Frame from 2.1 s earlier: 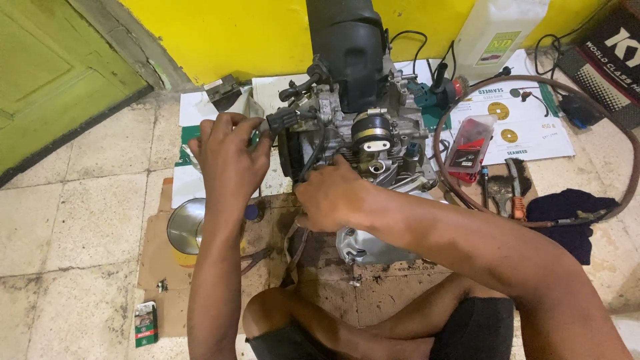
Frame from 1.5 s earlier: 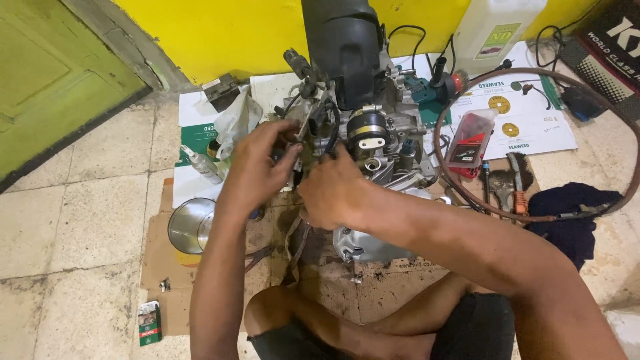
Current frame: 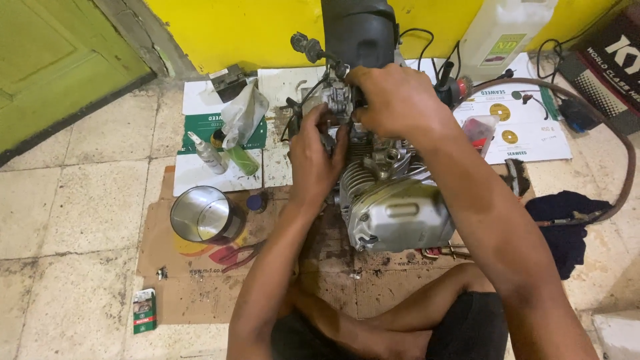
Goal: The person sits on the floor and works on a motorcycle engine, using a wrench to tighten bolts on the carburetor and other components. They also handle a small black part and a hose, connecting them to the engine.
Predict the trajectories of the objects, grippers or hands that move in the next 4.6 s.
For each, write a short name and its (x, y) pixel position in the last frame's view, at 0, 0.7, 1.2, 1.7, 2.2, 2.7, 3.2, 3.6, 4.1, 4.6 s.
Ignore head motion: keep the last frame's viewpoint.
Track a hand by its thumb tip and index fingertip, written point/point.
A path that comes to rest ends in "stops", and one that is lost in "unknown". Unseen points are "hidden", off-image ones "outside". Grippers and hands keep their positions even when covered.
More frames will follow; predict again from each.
wiring harness with metal bracket and black connectors: (332, 100) (334, 99) (326, 109) (315, 114) (313, 115) (316, 116) (327, 110) (321, 106) (326, 109) (297, 85)
left hand: (345, 127)/(328, 104) (335, 174)/(334, 157) (321, 156)/(321, 149) (302, 143)/(303, 134) (297, 159)/(298, 139) (310, 163)/(306, 145) (319, 164)/(307, 137) (310, 155)/(301, 132) (308, 153)/(299, 135) (246, 68)/(239, 54)
right hand: (359, 113)/(356, 82) (363, 113)/(358, 87) (351, 116)/(351, 85) (331, 110)/(331, 80) (327, 111)/(328, 80) (330, 130)/(336, 95) (294, 41)/(327, 56) (302, 48)/(282, 8) (306, 30)/outside (347, 11)/outside

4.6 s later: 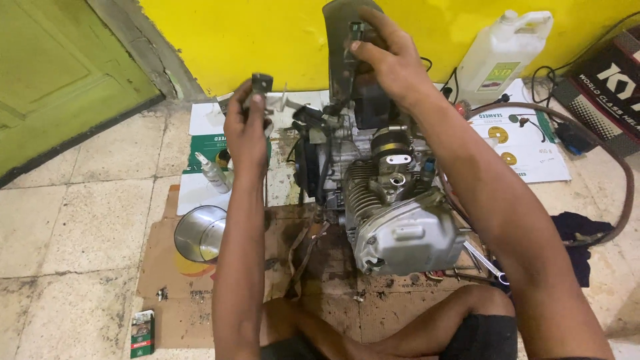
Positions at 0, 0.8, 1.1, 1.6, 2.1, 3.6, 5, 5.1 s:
wiring harness with metal bracket and black connectors: (305, 112) (315, 104) (314, 103) (316, 105) (321, 103) (316, 114) stops
left hand: (258, 97)/(251, 83) (265, 60)/(265, 57) (262, 66)/(270, 64) (271, 62)/(274, 71) (279, 49)/(286, 58) (295, 148)/(293, 144) (279, 129)/(280, 121) (274, 116)/(275, 112)
right hand: (354, 46)/(357, 12) (374, 112)/(380, 94) (370, 109)/(372, 98) (377, 117)/(369, 94) (373, 115)/(368, 106) (384, 108)/(377, 106) (386, 104)/(378, 103) (388, 106)/(379, 103)

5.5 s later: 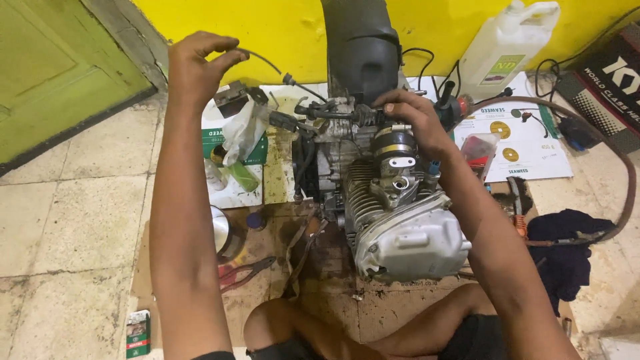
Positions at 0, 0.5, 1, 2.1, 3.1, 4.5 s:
wiring harness with metal bracket and black connectors: (320, 114) (323, 111) (314, 113) (309, 112) (304, 111) (300, 110)
left hand: (246, 53)/(238, 42) (299, 63)/(294, 42) (291, 207)/(290, 196) (318, 235)/(317, 229) (300, 241)/(304, 225) (295, 236)/(298, 227)

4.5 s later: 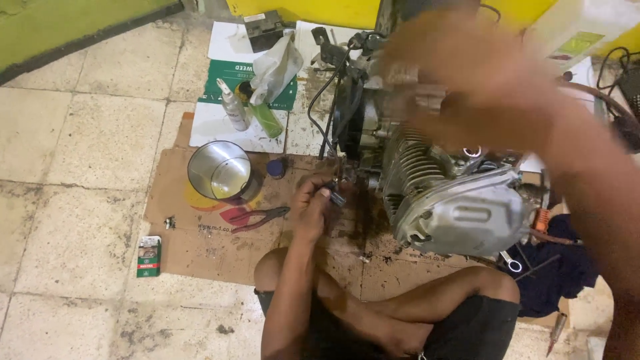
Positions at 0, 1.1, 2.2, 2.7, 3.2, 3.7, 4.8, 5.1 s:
black spark plug cap with cable: (333, 194) (334, 180) (339, 177) (339, 195) (335, 194) (328, 179) (319, 150) (325, 158)
left hand: (327, 189)/(331, 181) (324, 181)/(334, 172) (331, 177)/(339, 168) (330, 167)/(351, 193) (316, 170)/(341, 174) (319, 186)/(320, 158) (328, 140)/(336, 147) (329, 166)/(330, 147)

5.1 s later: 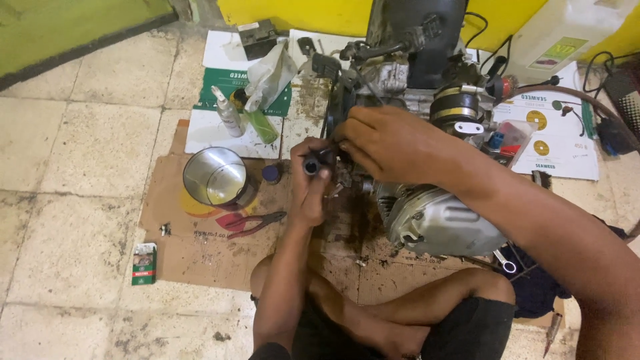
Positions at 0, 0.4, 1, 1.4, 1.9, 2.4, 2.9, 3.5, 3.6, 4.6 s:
black spark plug cap with cable: (316, 162) (320, 163) (319, 163) (319, 162) (333, 162) (356, 170) (356, 184) (347, 191) (347, 191) (357, 187)
left hand: (319, 170)/(321, 151) (319, 181)/(310, 155) (318, 173)/(318, 150) (307, 168)/(315, 155) (319, 166)/(323, 153) (347, 179)/(341, 186) (360, 192)/(357, 184) (347, 194)/(358, 188) (346, 194)/(358, 186) (359, 197)/(362, 177)
right hand: (344, 147)/(351, 142) (342, 150)/(339, 141) (341, 145)/(330, 145) (340, 148)/(329, 153) (338, 148)/(342, 143) (358, 151)/(354, 143) (553, 132)/(554, 135) (453, 243)/(455, 238) (456, 243)/(458, 237) (459, 245)/(458, 224)

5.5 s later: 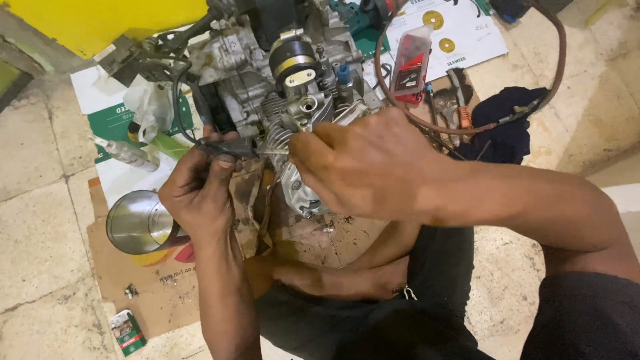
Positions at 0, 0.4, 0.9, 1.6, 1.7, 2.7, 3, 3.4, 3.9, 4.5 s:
black spark plug cap with cable: (230, 149) (250, 136) (249, 132) (271, 137) (265, 143) (277, 131) (299, 118) (293, 126) (290, 134) (286, 128)
long metal hex key: (282, 152) (302, 138) (447, 50) hidden hidden hidden (506, 70) (410, 96) (344, 64) (336, 54)
left hand: (228, 154)/(215, 144) (245, 143)/(235, 132) (252, 143)/(237, 126) (286, 144)/(269, 133) (277, 152)/(260, 138) (289, 136)/(271, 125) (300, 129)/(290, 106) (291, 133)/(283, 114) (284, 139)/(277, 116) (286, 140)/(274, 112)
right hand: (302, 160)/(327, 163) (324, 145)/(342, 146) (451, 63)/(449, 57) (426, 91)/(421, 94) (421, 90)/(419, 94) (438, 77)/(437, 84) (489, 75)/(493, 76) (378, 127)/(368, 133) (332, 126)/(334, 137) (318, 118)/(317, 120)

